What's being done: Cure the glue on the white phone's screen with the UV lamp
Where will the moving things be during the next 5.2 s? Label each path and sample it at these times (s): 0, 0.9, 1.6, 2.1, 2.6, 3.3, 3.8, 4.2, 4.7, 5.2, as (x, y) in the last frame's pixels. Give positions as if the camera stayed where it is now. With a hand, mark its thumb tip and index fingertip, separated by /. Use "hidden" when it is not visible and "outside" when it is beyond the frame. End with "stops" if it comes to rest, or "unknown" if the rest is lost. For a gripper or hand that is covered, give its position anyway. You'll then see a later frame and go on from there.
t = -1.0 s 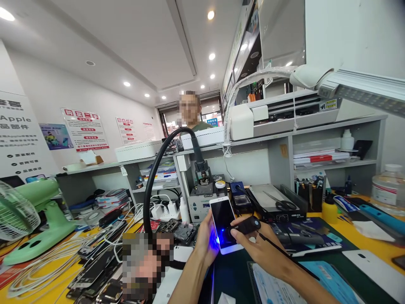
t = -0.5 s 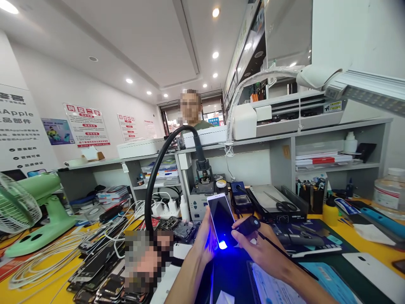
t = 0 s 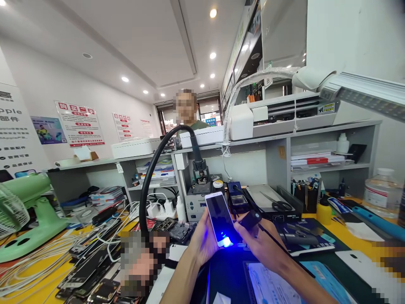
white smartphone: (221, 220) (227, 225) (229, 229) stops
black UV flashlight with strap: (247, 223) (253, 218) (260, 211) (257, 212) (250, 216) (245, 219) (246, 220) (246, 221) (246, 219) (263, 211)
left hand: (211, 206)/(228, 207) (219, 209)/(234, 214) (220, 211)/(234, 213) (222, 215)/(234, 218) stops
right hand: (236, 223)/(238, 231) (244, 212)/(244, 219) (249, 206)/(248, 207) (247, 209)/(246, 207) (242, 215)/(238, 205) (237, 220)/(234, 210) (237, 221)/(234, 212) (238, 221)/(234, 212) (237, 221)/(235, 212) (255, 202)/(253, 210)

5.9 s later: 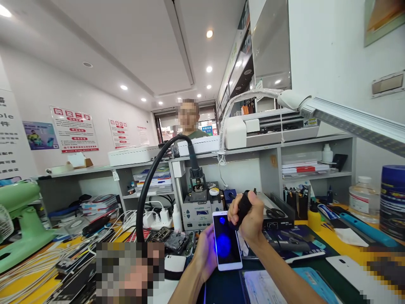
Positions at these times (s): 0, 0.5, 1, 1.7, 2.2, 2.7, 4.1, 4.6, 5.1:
black UV flashlight with strap: (242, 209) (232, 208) (229, 203) (217, 192) (218, 192) (218, 191) hidden hidden (235, 190)
right hand: (248, 191)/(237, 213) (228, 190)/(226, 211) (215, 191)/(220, 206) (207, 184)/(206, 185) unknown

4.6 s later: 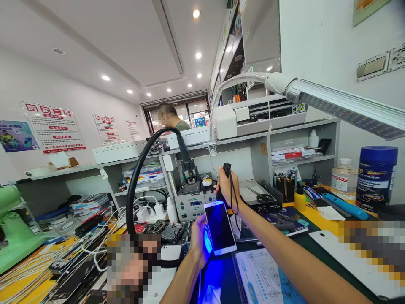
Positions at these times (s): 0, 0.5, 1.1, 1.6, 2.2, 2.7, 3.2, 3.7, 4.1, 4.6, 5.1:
black UV flashlight with strap: hidden (226, 180) (224, 180) (225, 181) (226, 181) (225, 182) (226, 181) (226, 182) (227, 181) (223, 181) (211, 182)

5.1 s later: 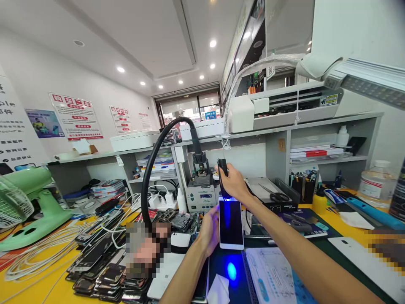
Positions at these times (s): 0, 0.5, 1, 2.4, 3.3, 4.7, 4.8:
black UV flashlight with strap: (223, 176) (215, 176) (210, 181) (217, 196) (256, 205) stops
left hand: (222, 206)/(234, 205) (221, 207)/(232, 205) (220, 210)/(227, 208) (210, 200)/(224, 205) (219, 206)/(228, 208) (216, 203)/(230, 208) (216, 203)/(230, 207)
right hand: (217, 167)/(221, 174) (207, 169)/(213, 176) (201, 177)/(206, 181) (209, 197)/(213, 199) (254, 197)/(253, 199) (259, 197)/(257, 198) (261, 199)/(254, 194)

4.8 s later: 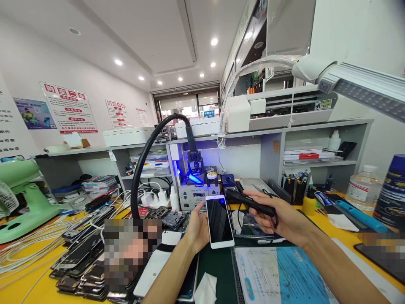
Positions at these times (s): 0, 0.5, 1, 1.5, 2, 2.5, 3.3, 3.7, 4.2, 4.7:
white smartphone: (220, 221) (219, 220) (220, 219) (216, 217) (214, 213) (214, 211) (215, 212) (218, 215) stops
black UV flashlight with strap: (249, 203) (238, 250) (238, 251) (239, 247) (237, 229) (243, 214) (246, 204) (251, 211) (255, 214) (259, 211)
right hand: (252, 199)/(246, 194) (225, 223)/(223, 242) (224, 223)/(225, 248) (228, 221)/(228, 247) (232, 221)/(231, 236) (247, 231)/(232, 201) (239, 206)/(237, 191) (239, 212)/(237, 201) (240, 211)/(237, 202) (245, 207)/(242, 199)

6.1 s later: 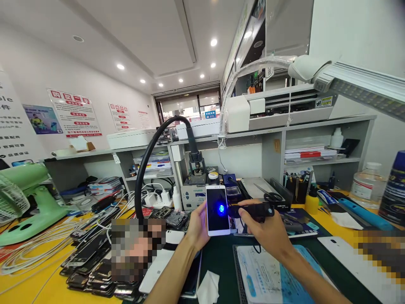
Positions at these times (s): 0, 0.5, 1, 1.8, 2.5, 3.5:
white smartphone: (218, 210) (217, 208) (217, 208) (222, 213) (225, 216) (220, 213)
black UV flashlight with strap: (252, 211) (246, 216) (241, 221) (240, 215) (241, 212) (250, 205)
left hand: (210, 200)/(221, 198) (208, 199)/(222, 198) (211, 200)/(227, 201) (213, 202)/(227, 202) (216, 203)/(229, 205) (211, 202)/(223, 201)
right hand: (241, 208)/(239, 207) (236, 215)/(234, 216) (230, 222)/(228, 221) (231, 215)/(227, 204) (232, 211)/(230, 197) (241, 202)/(240, 198)

